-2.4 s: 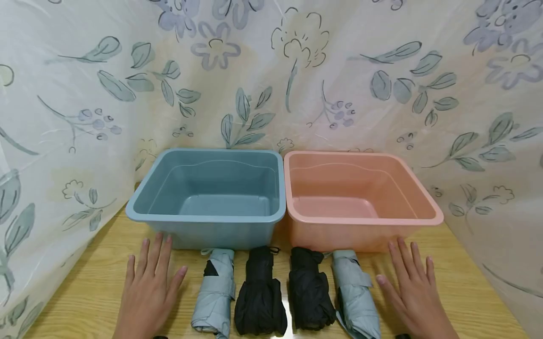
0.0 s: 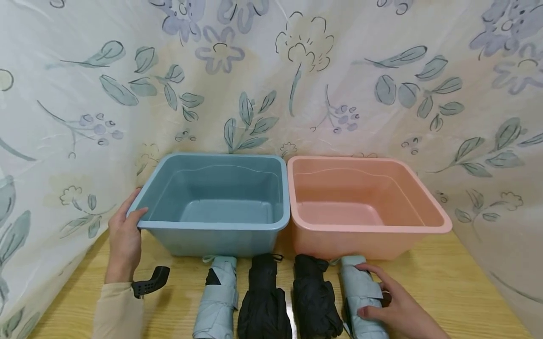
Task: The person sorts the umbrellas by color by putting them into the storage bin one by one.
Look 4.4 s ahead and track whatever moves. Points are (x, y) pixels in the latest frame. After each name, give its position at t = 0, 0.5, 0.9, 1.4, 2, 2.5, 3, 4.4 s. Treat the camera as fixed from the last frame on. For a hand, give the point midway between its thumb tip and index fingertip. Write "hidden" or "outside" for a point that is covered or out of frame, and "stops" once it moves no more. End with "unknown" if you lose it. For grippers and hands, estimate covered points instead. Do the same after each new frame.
light blue folded umbrella: (363, 300) (371, 306) (380, 307) (356, 277) (256, 193) (203, 176) (181, 187) (180, 206)
right hand: (359, 284) (371, 287) (387, 289) (357, 253) (250, 176) (195, 160) (172, 173) (168, 190)

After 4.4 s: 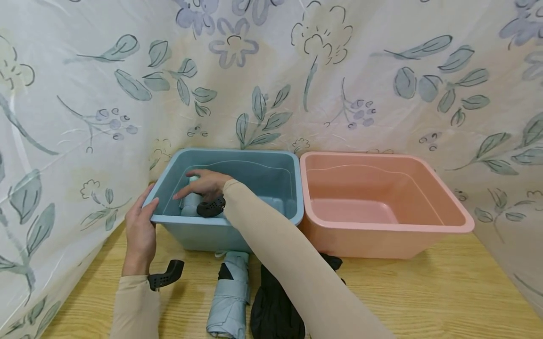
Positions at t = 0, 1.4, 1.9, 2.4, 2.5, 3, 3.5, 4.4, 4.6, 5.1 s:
black folded umbrella: (333, 266) (333, 266) (333, 266) (333, 266) (333, 266) (328, 295) (326, 296) (326, 297) (329, 295) (335, 290)
right hand: (180, 186) (222, 187) (290, 255) (327, 268) (326, 272) (320, 276) (313, 278) (314, 278) (317, 275) (323, 273)

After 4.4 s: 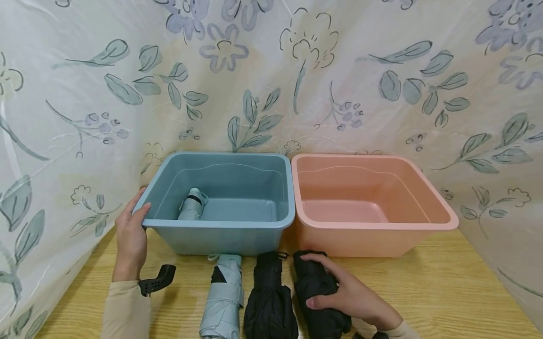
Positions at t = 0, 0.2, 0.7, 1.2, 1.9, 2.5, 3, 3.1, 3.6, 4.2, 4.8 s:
black folded umbrella: (319, 296) (322, 293) (327, 288) (344, 277) (349, 176) (320, 186) (316, 197) (316, 198) (314, 201) (311, 205) (311, 205)
right hand: (306, 277) (309, 274) (315, 271) (336, 255) (337, 160) (306, 175) (302, 187) (302, 187) (300, 189) (301, 185) (308, 178)

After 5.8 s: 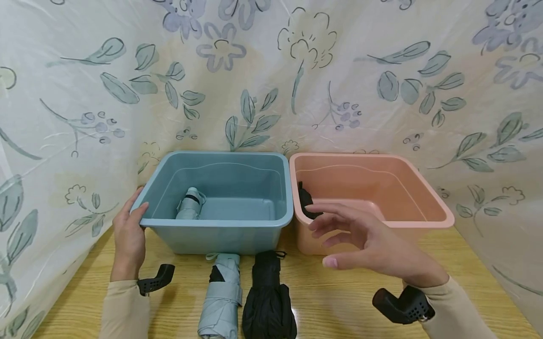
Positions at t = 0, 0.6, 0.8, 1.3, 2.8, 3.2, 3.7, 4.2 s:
black folded umbrella: (268, 298) (268, 298) (268, 298) (269, 297) (262, 297) (261, 296) (270, 290) (291, 283)
right hand: (318, 233) (284, 266) (274, 272) (258, 283) (247, 291) (247, 288) (260, 278) (282, 269)

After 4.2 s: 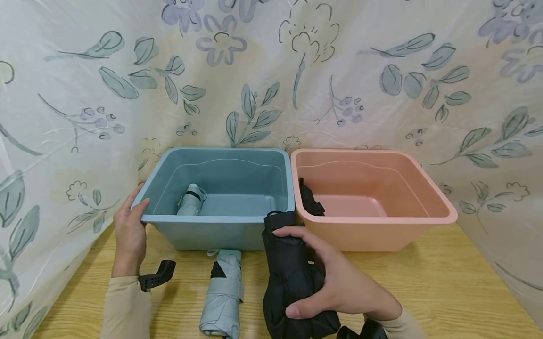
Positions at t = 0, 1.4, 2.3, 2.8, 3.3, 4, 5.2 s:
black folded umbrella: (294, 279) (338, 180) (331, 194) (332, 198) (330, 200) (331, 206) (331, 206)
right hand: (284, 264) (329, 172) (322, 191) (323, 196) (323, 195) (325, 187) (333, 194)

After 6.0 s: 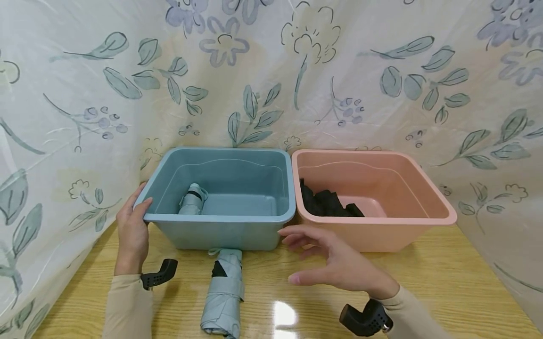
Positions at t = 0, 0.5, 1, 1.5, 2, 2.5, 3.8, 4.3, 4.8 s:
light blue folded umbrella with black patch: (224, 293) (224, 293) (222, 293) (221, 295) (223, 298) (225, 299) (223, 218) (210, 182) (209, 190)
right hand: (286, 254) (245, 273) (216, 281) (211, 287) (210, 291) (209, 293) (208, 209) (199, 164) (201, 175)

